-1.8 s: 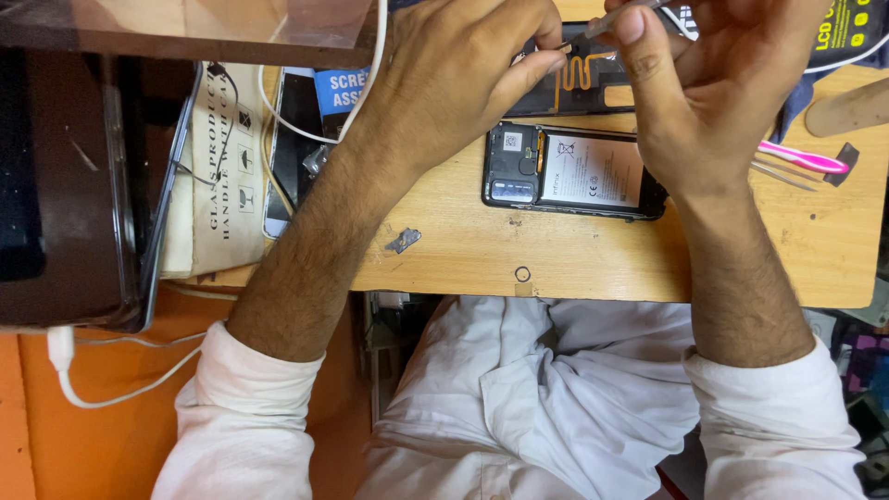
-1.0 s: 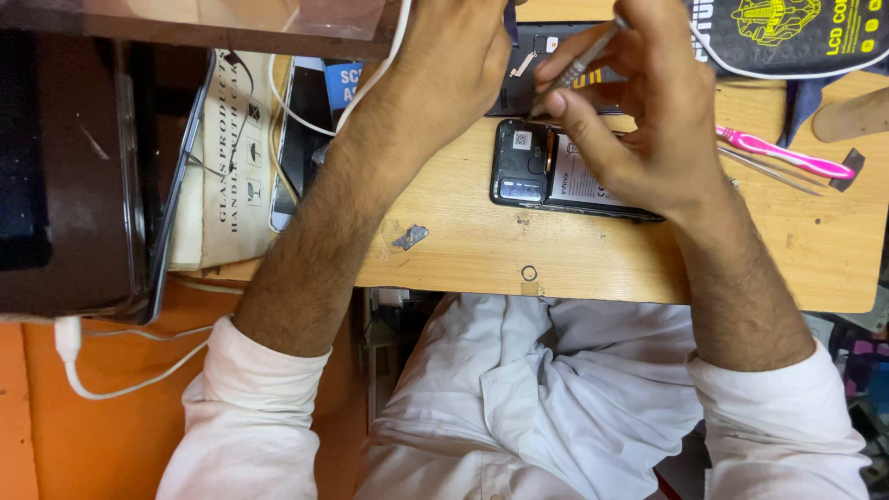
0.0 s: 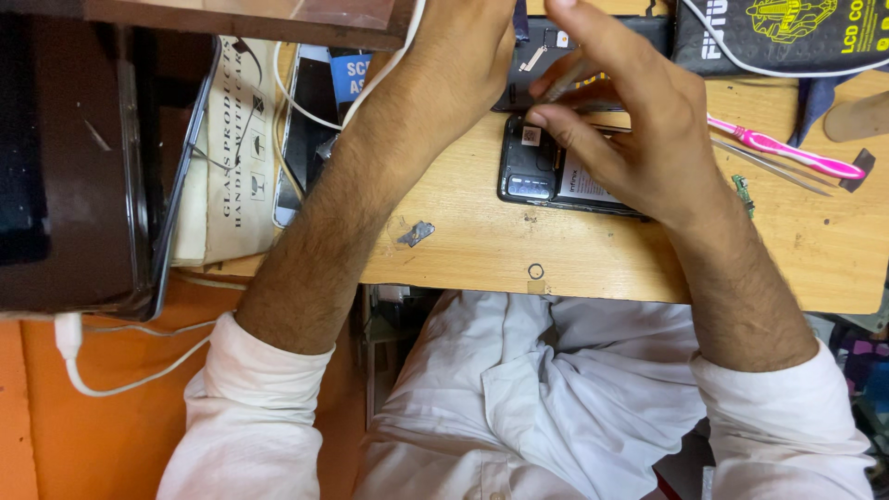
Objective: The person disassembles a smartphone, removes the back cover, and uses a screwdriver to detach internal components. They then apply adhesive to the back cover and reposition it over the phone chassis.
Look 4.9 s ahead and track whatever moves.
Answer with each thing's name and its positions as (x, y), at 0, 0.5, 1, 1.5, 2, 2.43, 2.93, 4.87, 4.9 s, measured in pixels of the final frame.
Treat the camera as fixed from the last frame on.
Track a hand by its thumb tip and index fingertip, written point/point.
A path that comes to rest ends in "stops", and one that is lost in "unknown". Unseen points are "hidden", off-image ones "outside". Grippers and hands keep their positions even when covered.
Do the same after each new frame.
silver precision screwdriver: (563, 81) (557, 81) (540, 76) (544, 79) (621, 8) (630, 5) (625, 13) (610, 151) (610, 151)
left hand: (506, 28)/(512, 5) (501, 20)/(504, 9) (536, 50)/(522, 45) (533, 74)/(528, 52) (542, 12)/(522, 18) (574, 35)/(557, 20) (572, 45)/(557, 26) unknown
right hand: (542, 109)/(569, 13) (531, 94)/(541, 24) (519, 89)/(522, 43) (549, 108)/(554, 47) outside (675, 27)/outside (659, 32)/outside (580, 171)/(650, 86) (579, 171)/(649, 89)

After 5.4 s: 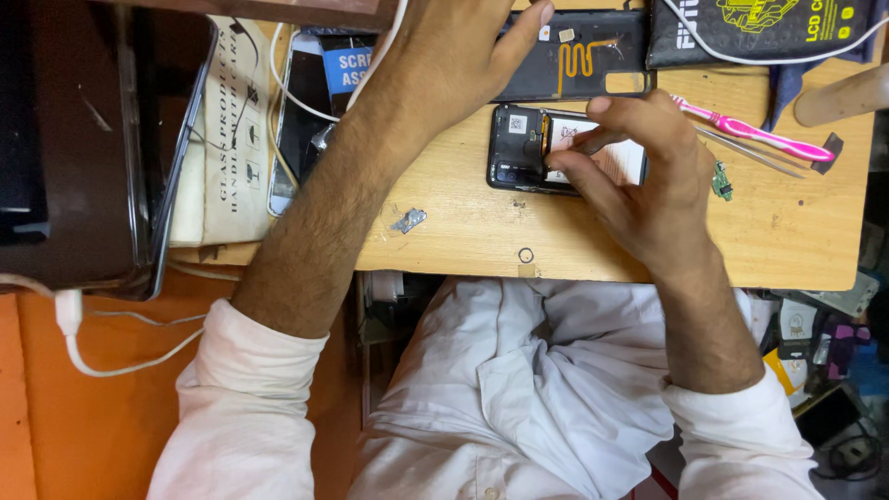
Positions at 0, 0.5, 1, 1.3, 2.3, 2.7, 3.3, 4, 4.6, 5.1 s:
silver precision screwdriver: (579, 144) (582, 135) (584, 128) (581, 137) (588, 112) (614, 34) (592, 54) (602, 54) (578, 66) (568, 70)
right hand: (553, 150)/(603, 100) (544, 150)/(590, 74) (561, 147)/(578, 89) (568, 147)/(563, 89) (572, 153)/(612, 33) (582, 74)/outside (575, 86)/outside (576, 84)/(630, 3) (578, 62)/(579, 10) (596, 78)/(559, 30)

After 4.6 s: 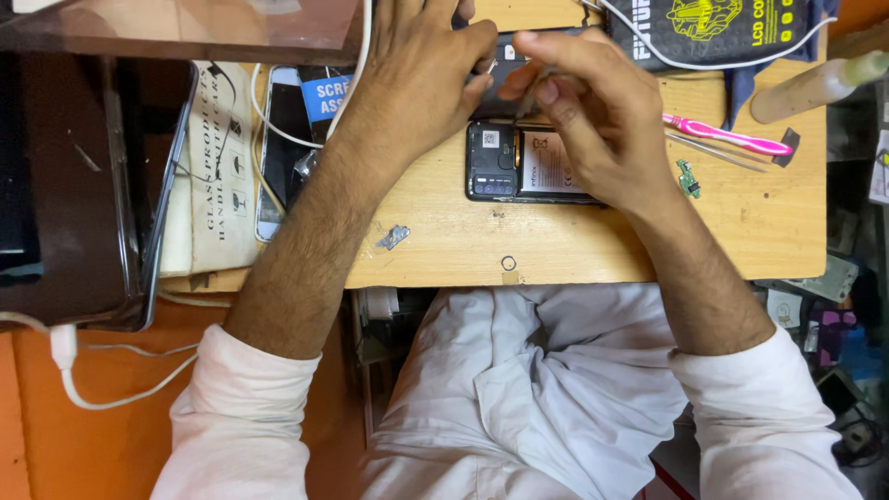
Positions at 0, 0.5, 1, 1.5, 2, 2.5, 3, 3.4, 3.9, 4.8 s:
silver precision screwdriver: (532, 92) (525, 94) (526, 93) (569, 62) (557, 57) (591, 19) (589, 13) (589, 26) (586, 29) (572, 47)
left hand: (486, 82)/(474, 60) (475, 65)/(465, 56) (473, 57)/(452, 26) (465, 31)/(446, 15) (468, 34)/(449, 15) (474, 25)/(460, 7) (498, 43)/(509, 7) (523, 123)/(518, 119) (512, 135)/(510, 126) (511, 141)/(508, 133)
right hand: (532, 88)/(526, 45) (552, 100)/(513, 61) (538, 93)/(505, 36) (540, 83)/outside (530, 85)/outside (572, 39)/outside (564, 25)/outside (575, 21)/outside (583, 27)/(581, 32) (583, 32)/(576, 41)

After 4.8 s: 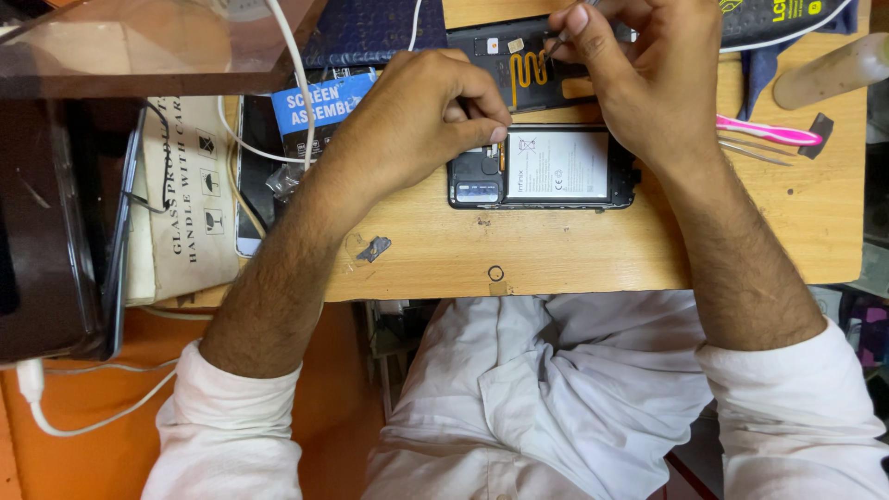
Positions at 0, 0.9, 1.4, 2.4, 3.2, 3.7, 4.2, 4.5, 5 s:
silver precision screwdriver: (569, 25) (561, 35) (563, 37) (565, 35) (566, 37) (566, 39) (569, 39) (547, 47) (529, 51)
left hand: (505, 133)/(502, 123) (503, 126)/(499, 121) (501, 126)/(488, 127) (499, 133)/(494, 124) (491, 139)/(486, 129) (494, 154)/(497, 126) (488, 156)/(487, 139) (481, 157)/(485, 146) (477, 153)/(481, 149)
right hand: (582, 7)/(574, 17) (581, 11)/(569, 19) (582, 12)/(569, 11) (586, 10)/(576, 25) (593, 17)/(574, 20) (597, 22)/(579, 19) (595, 23)/(580, 23) (545, 62)/(595, 4) (517, 82)/(550, 20)

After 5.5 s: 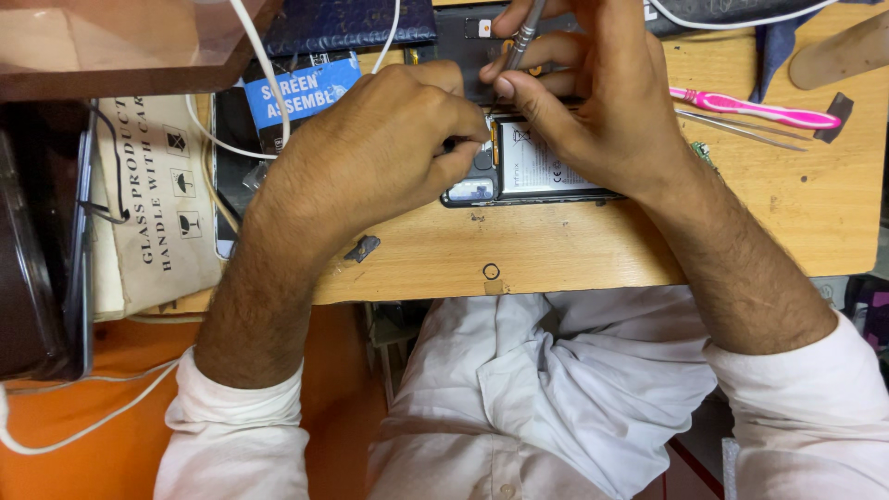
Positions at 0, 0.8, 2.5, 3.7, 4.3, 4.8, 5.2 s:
silver precision screwdriver: (524, 37) (500, 61) outside (602, 40) (618, 32) (618, 35) (630, 59)
left hand: (471, 146)/(475, 138) (463, 148)/(465, 143) (459, 110)/(450, 98) (452, 86)/(436, 45) (452, 83)/(433, 25) stops
right hand: (514, 72)/outside (495, 69)/(494, 3) (594, 9)/outside (624, 31)/(582, 9) (631, 29)/(584, 4) (628, 28)/(585, 5) (597, 50)/(572, 31)

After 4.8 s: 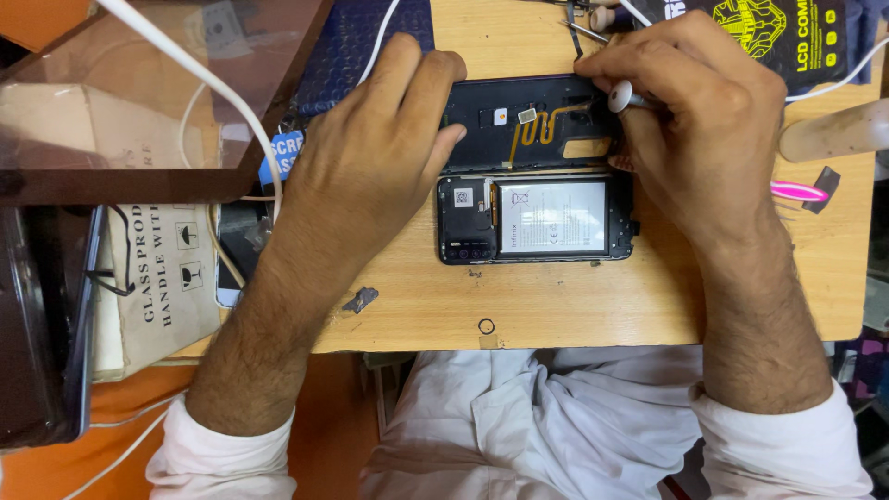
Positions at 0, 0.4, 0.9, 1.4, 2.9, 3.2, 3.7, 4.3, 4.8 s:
silver precision screwdriver: (636, 100) (648, 129) (588, 181) (583, 178) (609, 125) (565, 143) (560, 141) (555, 131) (595, 105)
black phone back cover with orange flex cable: (525, 122) (523, 122) (527, 121) (524, 123) (522, 122) (523, 123) (519, 134) (527, 140) (527, 140)
white SIM card: (500, 117) (500, 117) (500, 117) (500, 117) (500, 117) (500, 117) (501, 138) (534, 156) (572, 149)
gold-faced SIM card: (528, 115) (528, 115) (528, 115) (522, 156) (525, 157) (525, 157) (525, 157) hidden hidden
left hand: (465, 137)/(449, 79) (466, 136)/(446, 82) (469, 134)/(444, 83) (470, 133)/(447, 81) (461, 136)/(444, 69) (461, 132)/(442, 68) (490, 124)/(480, 100) (514, 134)/(497, 112) (534, 116)/(519, 107)
right hand: (647, 91)/(604, 70) (614, 114)/(589, 97) (568, 187)/(554, 157) (562, 185)/(550, 160) (581, 128)/(571, 111) (557, 152)/(538, 128) (546, 152)/(527, 129) (547, 144)/(557, 116) (570, 110)/(579, 97)

